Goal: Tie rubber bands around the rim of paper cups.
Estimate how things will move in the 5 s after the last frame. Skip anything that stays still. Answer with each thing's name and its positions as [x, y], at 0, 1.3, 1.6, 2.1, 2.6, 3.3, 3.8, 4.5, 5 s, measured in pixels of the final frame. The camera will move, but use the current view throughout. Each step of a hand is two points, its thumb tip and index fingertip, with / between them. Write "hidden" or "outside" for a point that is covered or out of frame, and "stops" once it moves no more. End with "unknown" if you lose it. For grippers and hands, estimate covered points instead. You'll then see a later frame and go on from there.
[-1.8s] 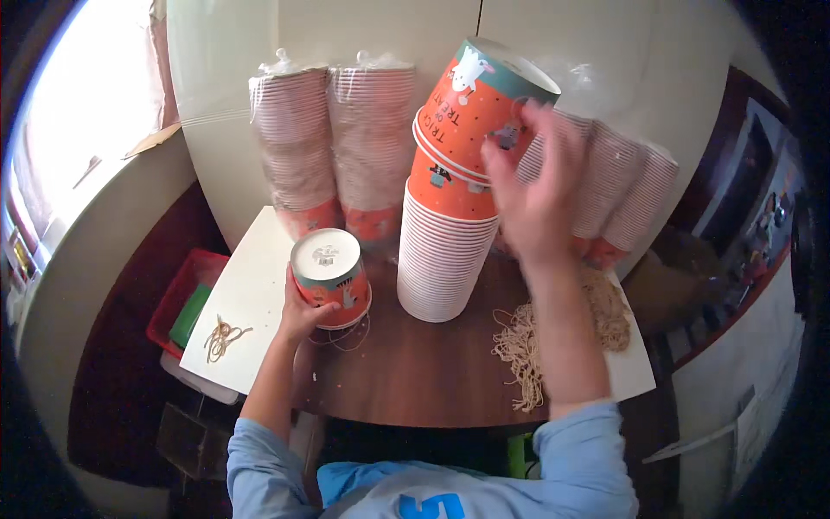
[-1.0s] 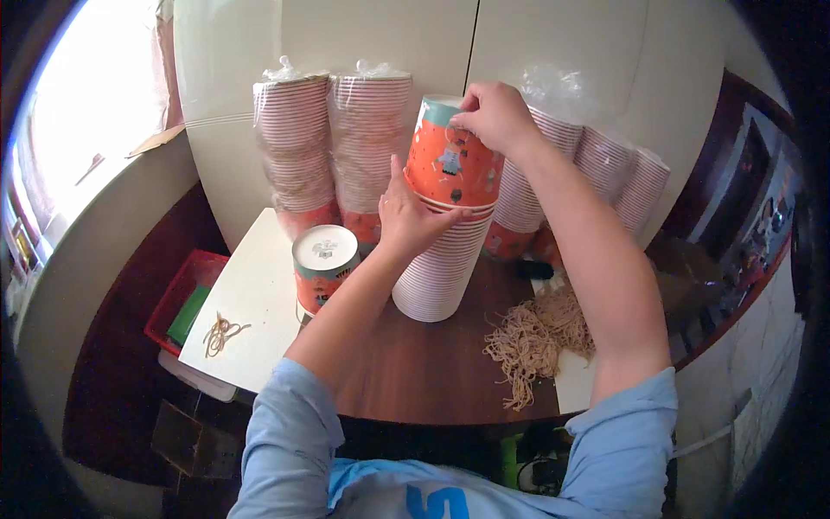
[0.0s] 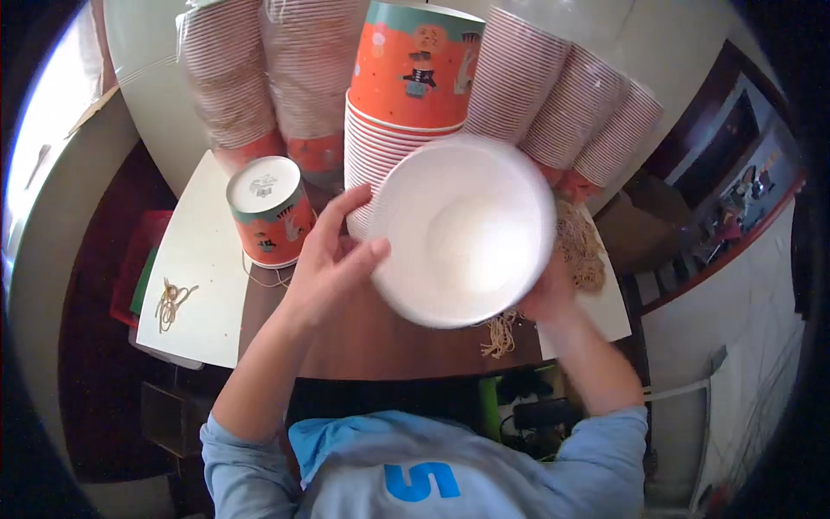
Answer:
orange Halloween paper cup: [460, 231] [369, 316] stops
piece of tan twine: hidden [467, 199] [470, 228] [437, 297] [425, 332] [406, 322] [411, 368] [353, 339] [330, 304]
left hand: [376, 242]/[362, 188] [384, 250]/[378, 209] [461, 264]/[469, 283] [345, 335]/[367, 361] [422, 329]/[419, 359] [390, 316]/[404, 340] [398, 377]/[403, 376] [328, 360]/[332, 345] [306, 311]/[308, 298]
right hand: [526, 242]/[512, 230] [488, 161]/[486, 166] [491, 202]/[492, 202] [529, 255]/[530, 255] [422, 361]/[402, 289] [421, 326]/[419, 315] [408, 382]/[394, 345] [366, 335]/[369, 331] [334, 306]/[340, 308]

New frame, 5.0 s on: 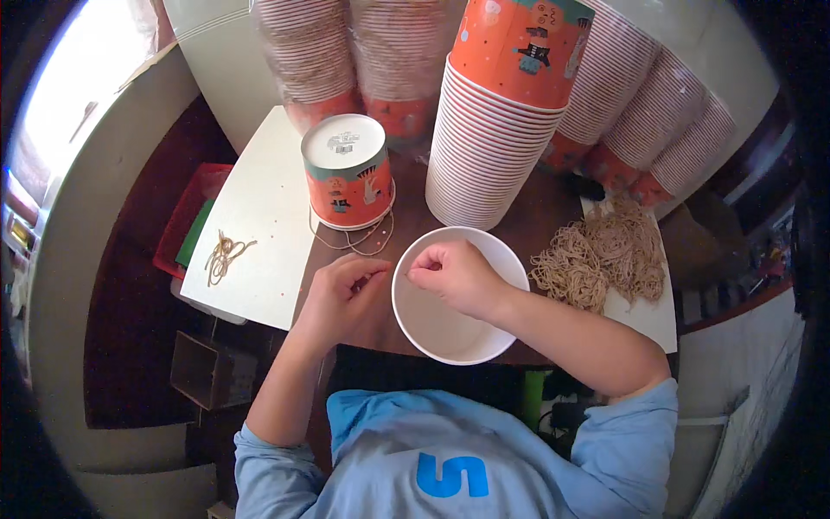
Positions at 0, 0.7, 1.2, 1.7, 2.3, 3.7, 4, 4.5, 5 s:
orange Halloween paper cup: [459, 298] [459, 298] [473, 289] [479, 267] [495, 250] [415, 239] [410, 244] stops
piece of tan twine: [407, 274] [401, 273] [408, 284] [447, 328] [453, 317] [421, 311] stops
left hand: [382, 278]/[386, 265] [388, 281]/[394, 266] [401, 291]/[403, 284] [392, 336]/[397, 341] [439, 351]/[442, 344] [419, 318]/[422, 319] [417, 323]/[420, 321] stops
right hand: [412, 276]/[416, 280] [407, 274]/[411, 275] [418, 283]/[419, 281] [465, 368]/[456, 358] [450, 344]/[457, 338] [432, 318]/[422, 306] [429, 318]/[417, 311] [436, 314]/[422, 311] [436, 314]/[425, 309]

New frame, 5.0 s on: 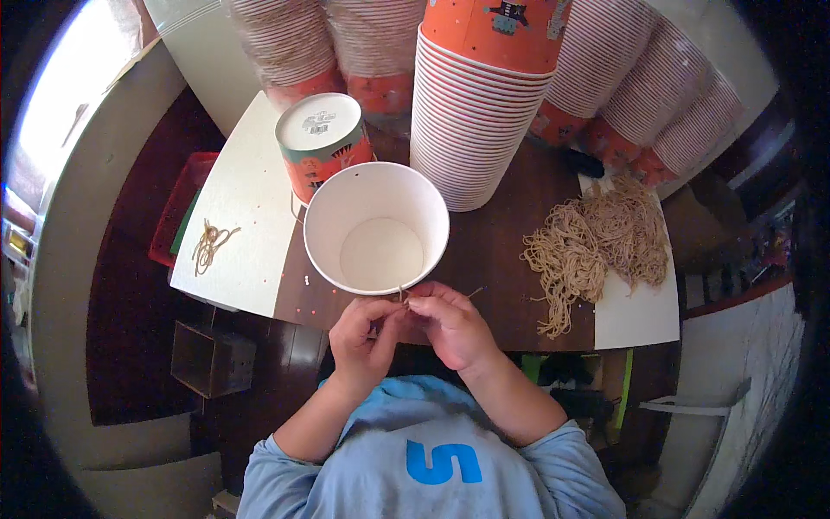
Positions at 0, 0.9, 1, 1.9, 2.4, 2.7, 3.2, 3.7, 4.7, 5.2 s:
orange Halloween paper cup: [376, 230] [373, 224] [374, 223] [377, 228] [379, 229] [378, 228] [392, 236] [477, 262] stops
piece of tan twine: [403, 300] [398, 297] [401, 298] [402, 298] [402, 306] [404, 310] [413, 331] [429, 316] [453, 299] [442, 291]
left hand: [397, 314]/[394, 305] [388, 307]/[389, 299] [387, 307]/[387, 298] [390, 302]/[393, 300] [388, 329]/[392, 330] [401, 352]/[404, 350] [375, 394]/[384, 383] [308, 301]/[306, 310] [434, 287]/[440, 299] [432, 288]/[439, 304]
right hand: [418, 298]/[406, 293] [408, 294]/[397, 291] [410, 294]/[400, 291] [418, 293]/[422, 289] [425, 300]/[430, 288] [410, 332]/[404, 320] [443, 289]/[443, 281] [518, 313]/[513, 235] [478, 274]/[477, 211] [455, 293]/[451, 285]

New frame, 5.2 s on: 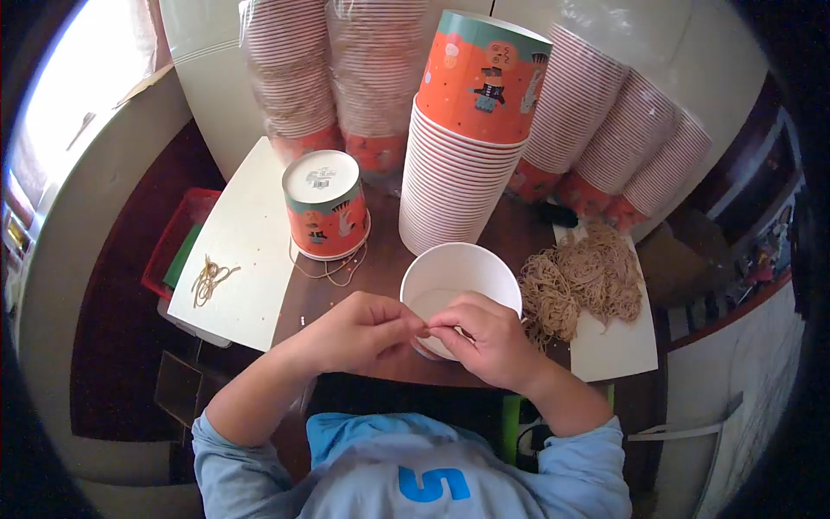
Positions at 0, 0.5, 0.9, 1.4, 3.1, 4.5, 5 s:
piece of tan twine: [427, 330] [432, 349] [428, 328] [464, 333] [458, 332] [497, 307] [490, 291]
left hand: [418, 327]/[424, 341] [423, 346]/[428, 352] [407, 359]/[423, 332] [390, 272]/[396, 263] [397, 278]/[408, 267] [359, 335]/[363, 333] [350, 359]/[344, 339]
right hand: [438, 331]/[435, 324] [440, 348]/[444, 340] [434, 331]/[436, 329] [422, 274]/[425, 279] [420, 272]/[422, 278] [437, 367]/[436, 340] [450, 355]/[448, 346]

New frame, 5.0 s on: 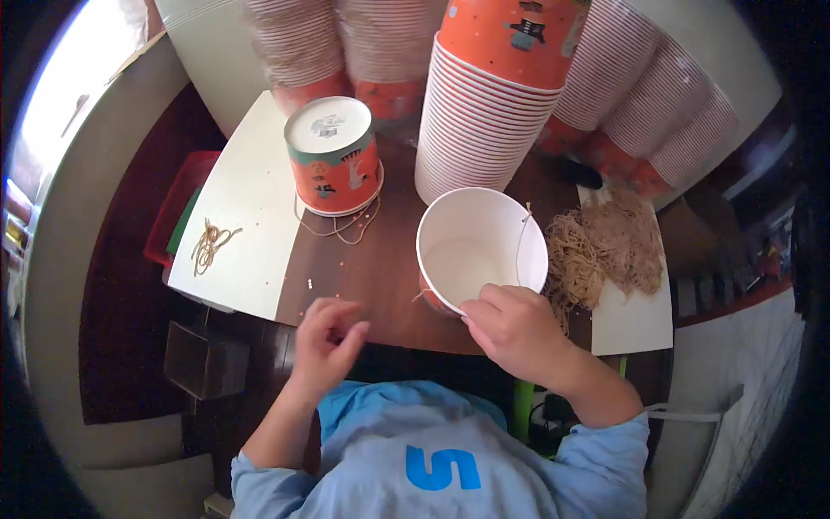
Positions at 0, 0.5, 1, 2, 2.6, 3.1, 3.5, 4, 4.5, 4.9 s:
orange Halloween paper cup: [481, 254] [491, 252] [494, 258] [504, 282] [498, 285] [437, 243] [409, 243] stops
piece of tan twine: [519, 254] [524, 250] [480, 290] [437, 306] [435, 334] [419, 309] [403, 311] [403, 313] [406, 308] [401, 286]
left hand: [362, 327]/[355, 305] [419, 328]/[418, 329] [420, 293]/[425, 318] [420, 318]/[424, 328] [417, 346]/[412, 343] [422, 330]/[414, 328] [407, 333]/[398, 329] [401, 334]/[399, 325] [408, 336]/[410, 319] [404, 335]/[401, 327]
right hand: [473, 324]/[471, 315] [488, 319]/[490, 306] [502, 308]/[488, 288] [463, 331]/[459, 314] [455, 362]/[459, 355] [442, 330]/[435, 316] [427, 327]/[410, 320] [431, 317]/[415, 315] [428, 321]/[408, 319] [429, 318]/[411, 312]

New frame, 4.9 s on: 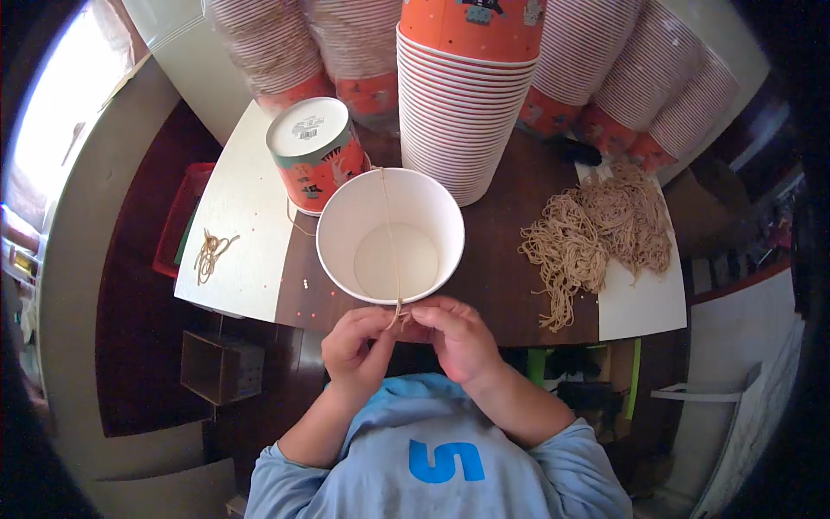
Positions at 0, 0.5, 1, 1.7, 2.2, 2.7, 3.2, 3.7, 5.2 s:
orange Halloween paper cup: [390, 236] [386, 243] [383, 243] [381, 242] [384, 243] [383, 245] [253, 157] [325, 144] [321, 139]
piece of tan twine: [396, 279] [388, 292] [385, 293] [373, 301] [308, 262] [343, 335] [305, 254] [313, 232] [313, 232]
orange Halloween paper cup: [472, 26] [472, 26] [472, 26] [472, 26] [472, 26] [472, 26] [472, 26] [472, 26] [557, 198]
left hand: [396, 329]/[392, 320] [386, 322]/[388, 315] [389, 328]/[394, 320] [395, 350]/[393, 345] [284, 305]/[304, 311] [310, 321]/[330, 301] [283, 230]/[187, 177] [335, 185]/[280, 150] [452, 187]/[437, 129]
right hand: [421, 310]/[402, 305] [424, 307]/[425, 306] [433, 299]/[444, 296] [403, 336]/[401, 325] [404, 315]/[406, 304] [419, 185]/[418, 173] [334, 199]/[346, 120] [347, 165]/[361, 130] [637, 207]/[605, 181]

